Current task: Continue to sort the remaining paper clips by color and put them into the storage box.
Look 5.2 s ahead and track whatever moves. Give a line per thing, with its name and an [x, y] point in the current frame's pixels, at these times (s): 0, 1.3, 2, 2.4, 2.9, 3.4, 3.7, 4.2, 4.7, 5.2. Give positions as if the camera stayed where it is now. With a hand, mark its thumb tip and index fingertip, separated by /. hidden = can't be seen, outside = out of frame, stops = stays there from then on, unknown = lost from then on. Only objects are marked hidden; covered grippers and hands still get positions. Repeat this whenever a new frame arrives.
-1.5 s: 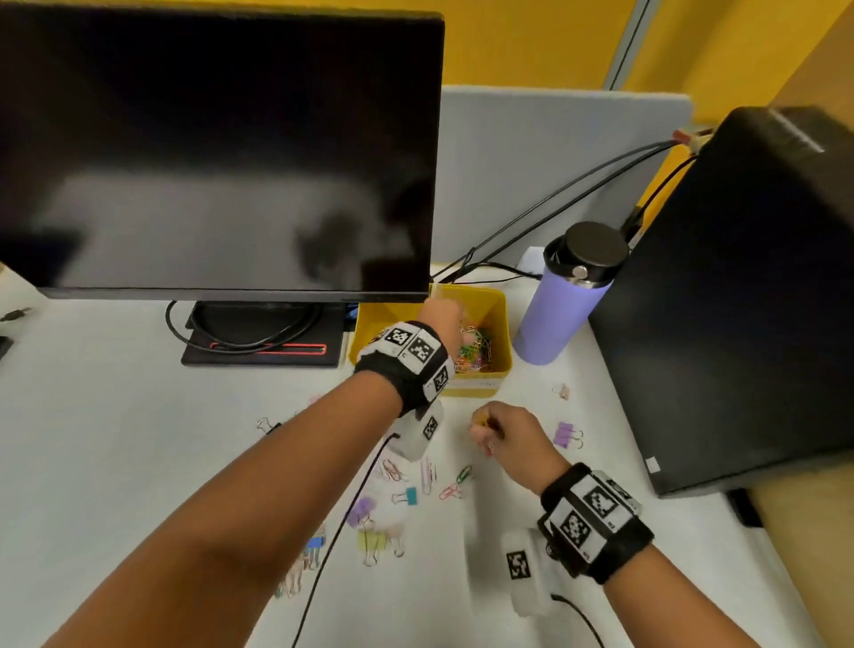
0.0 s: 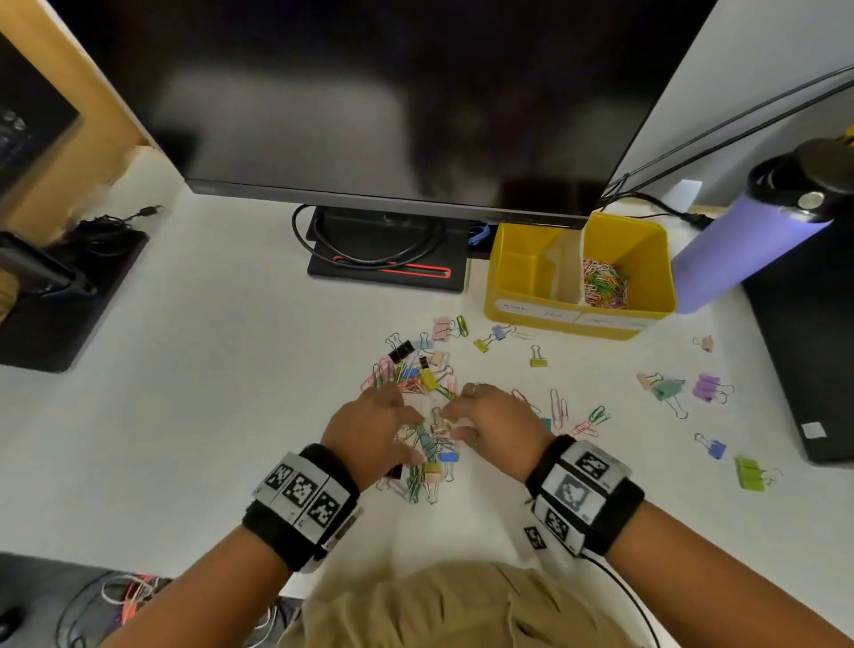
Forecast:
black binder clip: hidden [346, 394] [346, 394] [346, 394] [346, 394] [346, 394] [346, 394] [316, 370] [244, 357] [244, 357]
mint green binder clip: hidden hidden [324, 436] [332, 429] [294, 403] stops
left hand: [424, 449]/[424, 417] [353, 483]/[355, 473] [394, 460]/[405, 440] [330, 489]/[347, 474] [400, 518]/[404, 471] [457, 478]/[481, 432] [463, 414]/[470, 384] [309, 362]/[313, 357] [370, 406]/[371, 405] [351, 419]/[364, 411]
right hand: [453, 427]/[440, 412] [431, 442]/[412, 425] [526, 473]/[506, 456] [461, 526]/[432, 491] [508, 536]/[490, 494] [591, 514]/[573, 505] [555, 503]/[555, 498] [475, 398]/[456, 385] [450, 409]/[451, 385] [527, 491]/[537, 456]

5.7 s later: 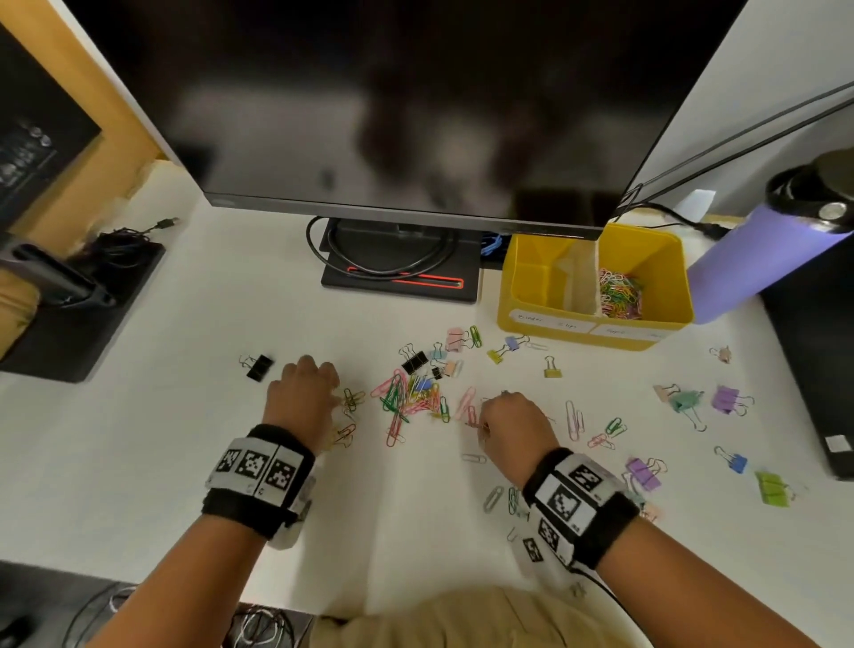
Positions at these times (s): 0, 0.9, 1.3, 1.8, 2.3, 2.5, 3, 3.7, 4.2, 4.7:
small blue binder clip: hidden hidden hidden hidden [422, 362] [421, 336] stops
purple binder clip: [643, 473] [643, 473] [643, 473] [643, 473] [643, 473] [643, 473] [643, 473] [643, 473] [687, 477] [733, 481]
left hand: [335, 394]/[331, 379] [339, 461]/[349, 415] [315, 514]/[318, 451] [371, 426]/[375, 373] [388, 429]/[375, 379] [400, 413]/[386, 363] [455, 446]/[443, 393] [521, 549]/[525, 476] [515, 470]/[492, 423] [542, 501]/[501, 416]
right hand: [489, 422]/[487, 427] [467, 394]/[451, 389] [424, 389]/[433, 376] [425, 381]/[418, 371] [428, 359]/[426, 352] [441, 360]/[420, 322] [597, 473]/[607, 419] [603, 580]/[602, 583] [648, 552]/[650, 509] [519, 498]/[536, 421]

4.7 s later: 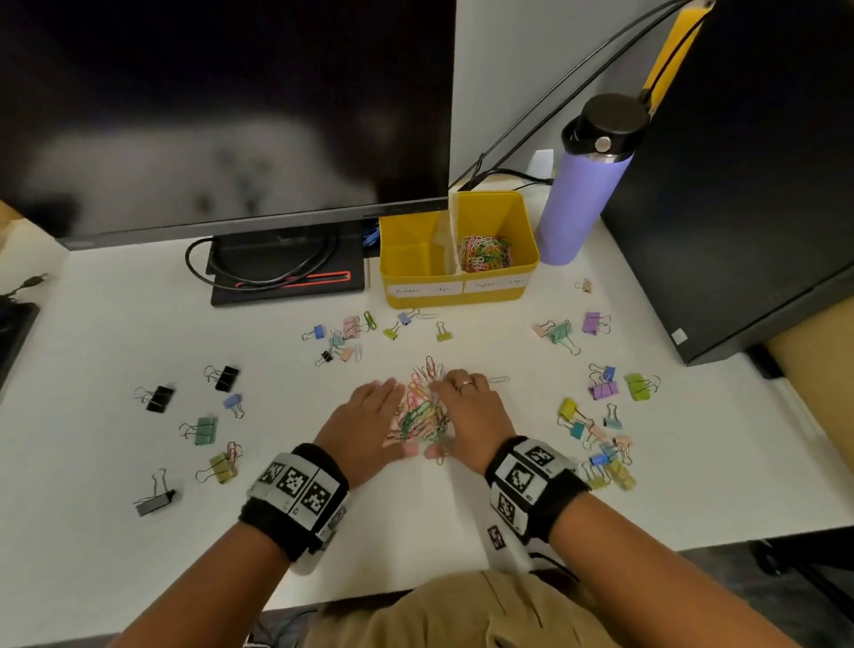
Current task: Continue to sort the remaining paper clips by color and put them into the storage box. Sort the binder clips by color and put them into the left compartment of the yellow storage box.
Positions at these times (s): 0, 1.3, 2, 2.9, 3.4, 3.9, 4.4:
bunch of colored paper clips: [420, 414] [458, 285] [506, 243] hidden hidden hidden hidden
bunch of colored paper clips: hidden hidden hidden [439, 407] [439, 407] [439, 407] [421, 414]
left hand: [428, 445]/[401, 386] [452, 266]/[459, 281] [480, 270]/[475, 270] [434, 314]/[442, 270] [421, 411]/[432, 377] [388, 360]/[382, 343] [375, 413]/[370, 378]
right hand: [426, 454]/[432, 382] [465, 429]/[470, 369] [493, 409]/[482, 406] [525, 203]/[523, 198] [510, 394]/[495, 379] [469, 353]/[459, 332] [449, 381]/[429, 366]

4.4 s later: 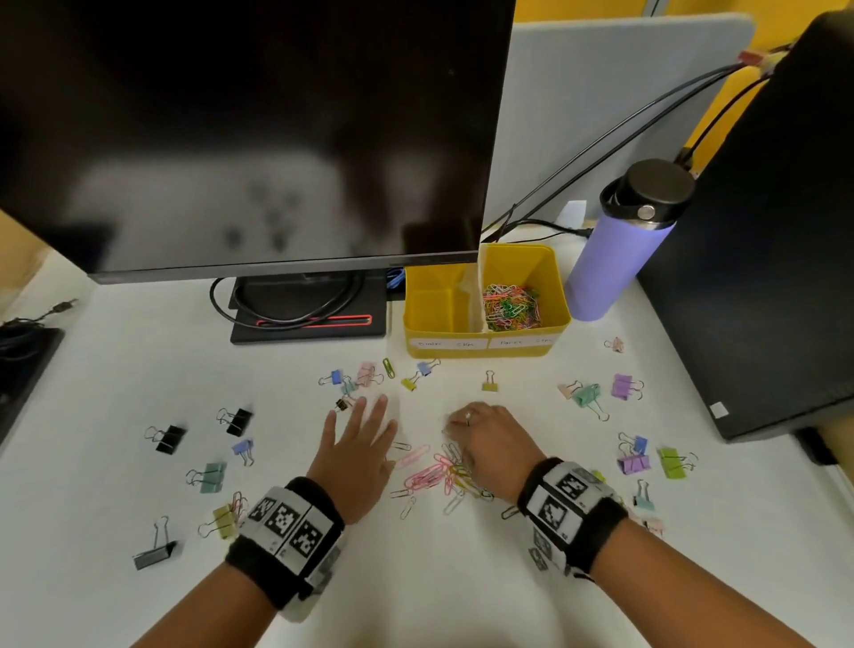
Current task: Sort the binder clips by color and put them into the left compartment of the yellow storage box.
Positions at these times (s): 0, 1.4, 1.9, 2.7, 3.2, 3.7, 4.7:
bunch of colored paper clips: [438, 474] [453, 472] [461, 465] [521, 253] hidden hidden hidden
left hand: [390, 471]/[387, 430] [453, 518]/[437, 435] [419, 471]/[434, 444] [519, 254]/[508, 259] [465, 372]/[474, 369] [452, 494]/[438, 437] [458, 493]/[450, 445]
right hand: [470, 443]/[449, 423] [464, 502]/[452, 435] [512, 464]/[490, 447] [537, 300]/[535, 281] [501, 445]/[486, 400] [475, 408]/[465, 367] [491, 459]/[482, 448]

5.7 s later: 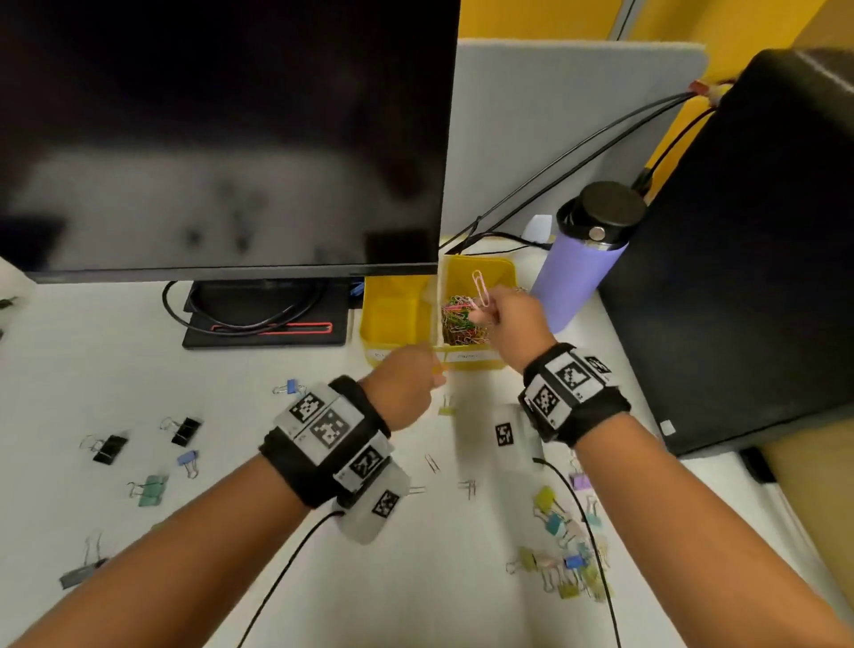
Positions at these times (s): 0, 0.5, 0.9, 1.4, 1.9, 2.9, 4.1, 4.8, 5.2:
mint green binder clip: [542, 408] [542, 408] [542, 408] [542, 408] [542, 408] [542, 408] [542, 408] [542, 408] [536, 428]
left hand: [432, 366]/[434, 356] [458, 349]/[468, 320] unknown
right hand: [474, 316]/[473, 311] [484, 490]/[461, 458] [471, 476]/[463, 475] [484, 490]/[473, 482] [501, 494]/[475, 494] [446, 452]/[433, 458] [473, 401]/[471, 416] [581, 383]/[573, 364] [544, 403]/[559, 368]

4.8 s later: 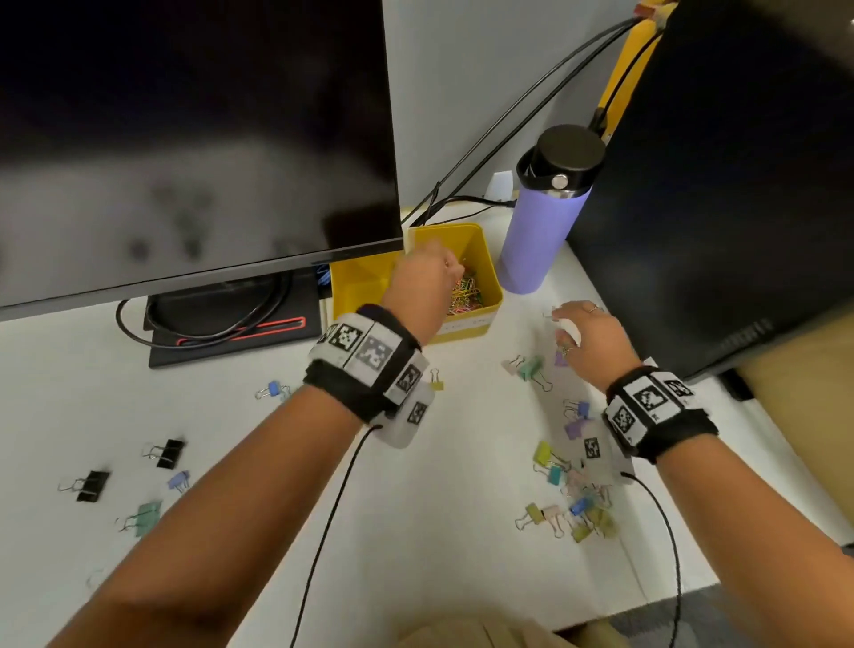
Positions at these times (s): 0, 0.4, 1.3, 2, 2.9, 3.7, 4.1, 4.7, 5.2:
large black binder clip: [88, 614] [88, 614] [88, 614] [88, 614] [88, 614] [88, 614] [110, 599] [141, 577] [166, 560]
olive yellow binder clip: [172, 557] [172, 557] [172, 557] [172, 557] [172, 557] [172, 557] [172, 557] [201, 545] [214, 544]
small blue binder clip: [274, 389] [274, 389] [274, 389] [274, 389] [274, 389] [274, 389] [287, 400] [307, 416] [303, 452]
tiny black binder clip: [283, 415] [283, 415] [283, 415] [283, 415] [283, 415] [283, 415] [282, 417] [291, 429] [292, 432]
purple binder clip: [562, 357] [565, 357] [579, 406] [547, 404] [331, 319] hidden hidden hidden hidden
mint green binder clip: [530, 367] [528, 387] hidden hidden hidden hidden hidden hidden hidden
small yellow binder clip: [436, 383] [436, 383] hidden [481, 427] hidden hidden hidden hidden hidden
left hand: [451, 258]/[448, 266] [466, 287]/[463, 250] [516, 436]/[528, 394] [461, 439]/[455, 420] [294, 389]/[282, 371] [113, 538]/[43, 541] [116, 544]/[29, 568] [230, 570]/[195, 491] [228, 561]/[172, 532]
right hand: [564, 336]/[554, 318] [531, 362]/[541, 324] [571, 433]/[559, 396] [533, 425]/[538, 415] [352, 360]/[347, 357] [292, 428]/[287, 374] [276, 434]/[266, 396] [320, 428]/[291, 414] [334, 429]/[301, 421]

